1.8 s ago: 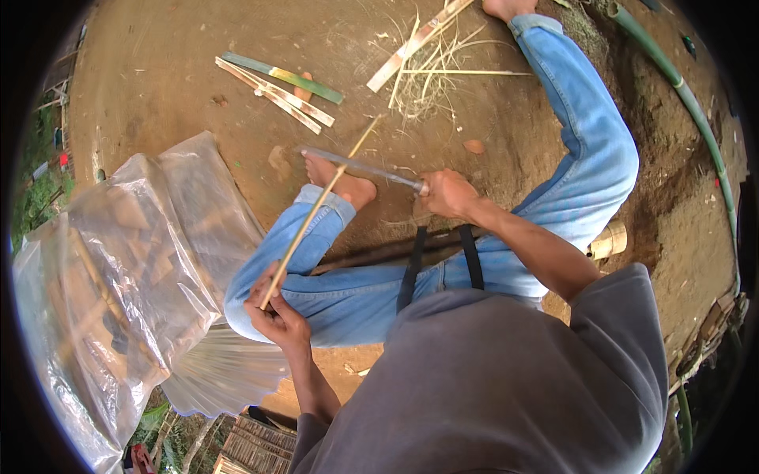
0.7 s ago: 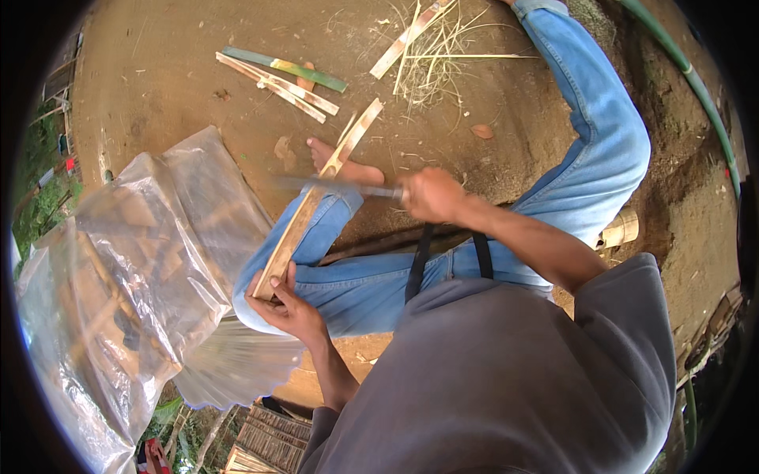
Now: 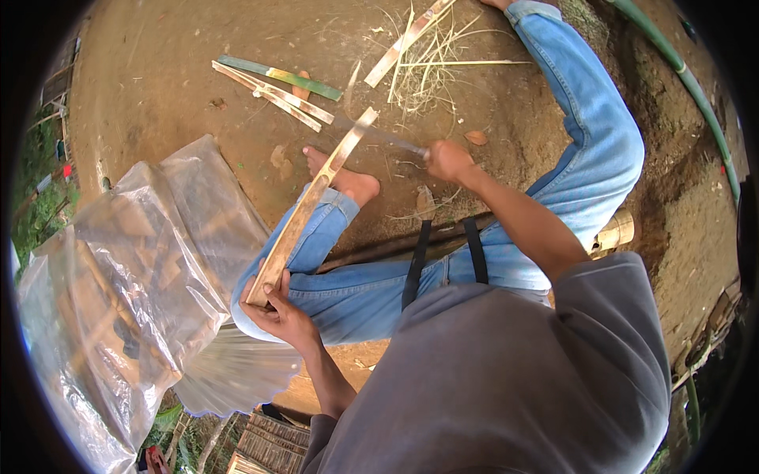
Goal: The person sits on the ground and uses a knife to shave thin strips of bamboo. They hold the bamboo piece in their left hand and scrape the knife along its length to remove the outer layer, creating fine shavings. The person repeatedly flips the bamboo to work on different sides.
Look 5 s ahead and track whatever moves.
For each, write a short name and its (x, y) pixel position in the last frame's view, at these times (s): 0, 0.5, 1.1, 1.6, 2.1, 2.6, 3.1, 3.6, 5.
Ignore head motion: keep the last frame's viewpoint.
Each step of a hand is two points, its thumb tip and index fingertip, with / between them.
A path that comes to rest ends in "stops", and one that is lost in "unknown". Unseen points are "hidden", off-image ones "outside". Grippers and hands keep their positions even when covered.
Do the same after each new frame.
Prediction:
long knife with wooden handle: (400, 143) (368, 173) (368, 179) (363, 196) (372, 169) (392, 147) (405, 135) (347, 205) (359, 175)
left hand: (263, 286)/(252, 279) (268, 284)/(259, 275) (272, 286)/(262, 275) (263, 281)/(257, 269) (261, 283)/(254, 272) (258, 284)/(250, 273) (265, 284)/(256, 274) (267, 280)/(256, 270) (286, 286)/(269, 280)
right hand: (429, 156)/(434, 157) (406, 191)/(402, 185) (405, 196)/(400, 189) (409, 199)/(403, 191) (413, 180)/(411, 174) (424, 171)/(424, 166) (427, 160)/(429, 161) (397, 207)/(392, 200) (400, 197)/(394, 192)

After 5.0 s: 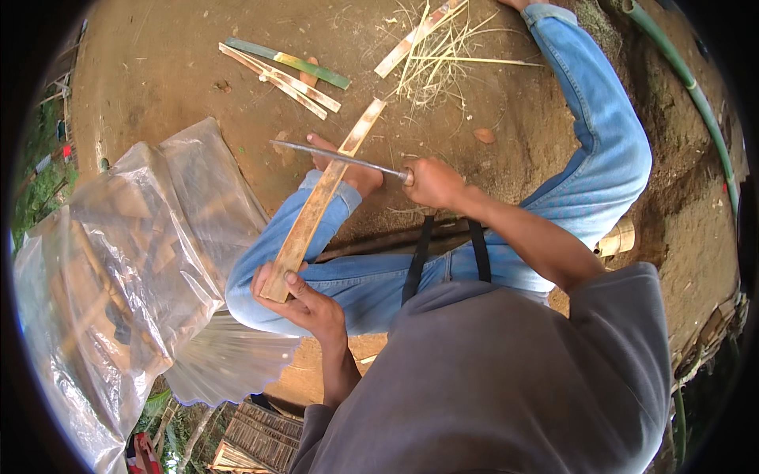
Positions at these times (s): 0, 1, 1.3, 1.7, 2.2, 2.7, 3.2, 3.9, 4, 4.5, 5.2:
bamboo strip with green back: (319, 196) (317, 195) (316, 193) (315, 190) (313, 188) (306, 184) (255, 207) (384, 146) (376, 146) (320, 156) (289, 160)
long knife with wooden handle: (365, 165) (386, 148) (384, 152) (380, 155) (380, 155) (411, 131) (424, 124) (437, 145) (437, 145) (425, 127) (427, 143)
left hand: (285, 276)/(267, 269) (281, 277)/(264, 271) (275, 278)/(260, 268) (273, 280)/(258, 272) (267, 277)/(253, 269) (250, 274)/(241, 264) (179, 279)/(175, 270) (362, 227)/(353, 211) (379, 247)/(367, 227) (297, 245)/(286, 237) (215, 241)/(214, 229)
right hand: (405, 190)/(399, 184) (420, 169)/(418, 168) (419, 173)/(415, 169) (417, 177)/(415, 173) (420, 161)/(421, 160) (433, 148)/(435, 146) (441, 140)/(455, 126) (380, 180)/(392, 201) (375, 178)/(386, 200) (416, 139)/(430, 128) (436, 169)/(445, 171)

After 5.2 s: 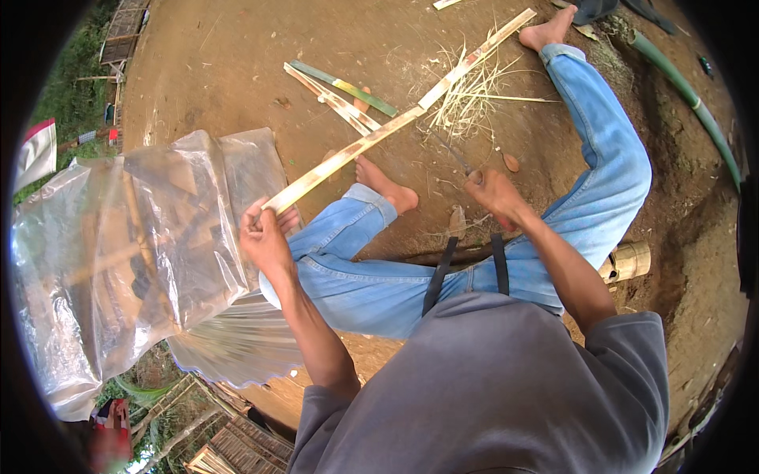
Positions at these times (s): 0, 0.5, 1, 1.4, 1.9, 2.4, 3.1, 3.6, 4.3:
bamboo strip with green back: (344, 155) (351, 171) (351, 174) (351, 171) stops
long knife with wooden handle: (460, 162) (360, 221) (388, 177) (385, 191) (402, 175) (430, 148) (403, 165) (419, 155) (382, 191)
left hand: (265, 208)/(266, 200) (281, 226)/(296, 221) (286, 233)/(302, 225) (286, 232)/(300, 222) (282, 232)/(293, 218) (277, 230)/(290, 218) (286, 231)/(297, 226) (281, 229)/(294, 223) (283, 227)/(296, 220)
right hand: (467, 185)/(475, 190) (406, 237)/(403, 216) (427, 202)/(422, 193) (432, 205)/(429, 196) (439, 198)/(440, 192) (454, 168)/(457, 168) (434, 189)/(433, 187) (445, 173)/(451, 178) (432, 197)/(431, 193)

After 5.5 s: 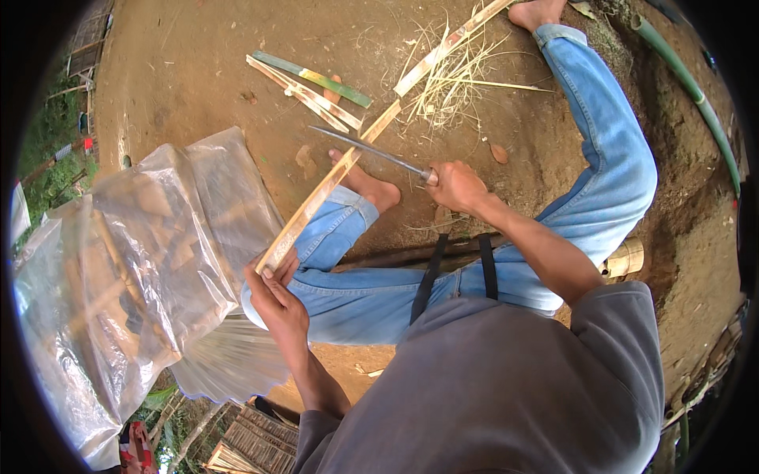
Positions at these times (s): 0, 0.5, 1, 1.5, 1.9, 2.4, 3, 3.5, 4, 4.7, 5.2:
long knife with wooden handle: (394, 160) (404, 147) (383, 203) (396, 170) (425, 124) (393, 159) (380, 180) (411, 145) (422, 134) (388, 185) (420, 144)
left hand: (260, 267)/(269, 252) (259, 266)/(266, 251) (266, 269)/(269, 253) (265, 271)/(267, 255) (256, 264)/(261, 250) (255, 266)/(261, 253) (257, 268)/(263, 255) (255, 267)/(263, 254) (248, 266)/(257, 247) (247, 264)/(258, 241) (240, 256)/(250, 235)
right hand: (424, 189)/(426, 187) (434, 169)/(438, 170) (437, 205)/(436, 201) (442, 178)/(443, 178) (450, 138)/(456, 143) (428, 182)/(428, 178) (420, 192)/(421, 189) (440, 165)/(442, 159) (443, 155)/(446, 157) (427, 200)/(428, 198) (448, 160)/(451, 163)

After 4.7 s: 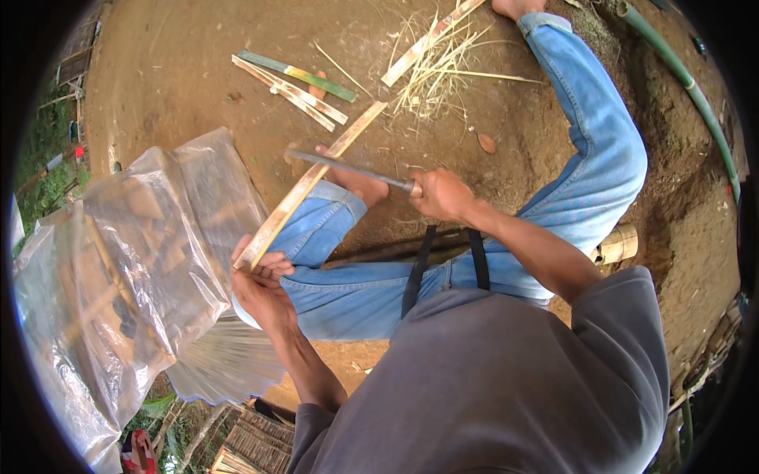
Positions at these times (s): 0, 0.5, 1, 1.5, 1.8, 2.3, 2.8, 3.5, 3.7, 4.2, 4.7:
bamboo strip with green back: (308, 180) (306, 173) (297, 166) (289, 161) (292, 163) (277, 169) (303, 182) (270, 166) (279, 170) (292, 174) (302, 173)
long knife with wooden handle: (375, 177) (407, 135) (428, 123) (349, 179) (387, 145) (420, 145) (420, 145) (423, 130) (387, 148) (350, 185) (383, 149)
left hand: (236, 260)/(246, 237) (228, 252)/(238, 231) (214, 238)/(227, 217) (194, 231)/(218, 215) (194, 237)/(217, 219) (193, 219)/(217, 216) (183, 209)/(207, 201) (211, 208)/(210, 196) (218, 215)/(216, 202) (230, 229)/(230, 220) (230, 235)/(229, 225)
right hand: (416, 190)/(416, 189) (436, 151)/(439, 153) (446, 133)/(455, 142) (388, 196)/(390, 193) (413, 164)/(420, 167) (450, 84)/(428, 54) unknown

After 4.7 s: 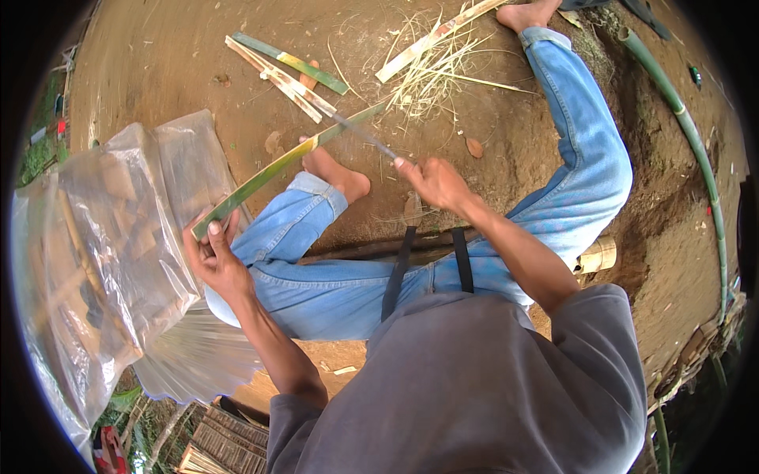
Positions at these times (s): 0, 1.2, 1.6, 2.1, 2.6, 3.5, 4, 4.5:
bamboo strip with green back: (288, 159) (290, 154) (290, 155) (280, 155) (295, 168) (293, 164) (304, 183) (304, 180)
long knife with wooden handle: (374, 142) (361, 160) (372, 146) (405, 128) (346, 194) (395, 139) (340, 183) (346, 184)
left hand: (207, 220)/(206, 209) (204, 221)/(203, 209) (204, 225)/(203, 214) (194, 213)/(191, 200) (215, 221)/(209, 220) (212, 227)/(206, 226) (239, 245)/(229, 245) (241, 245)/(232, 246)
right hand: (390, 164)/(420, 192) (385, 182)/(410, 200) (400, 162)/(428, 191) (417, 140)/(438, 163) (374, 201)/(399, 214) (414, 153)/(434, 177) (366, 205)/(388, 209) (377, 192)/(402, 203)

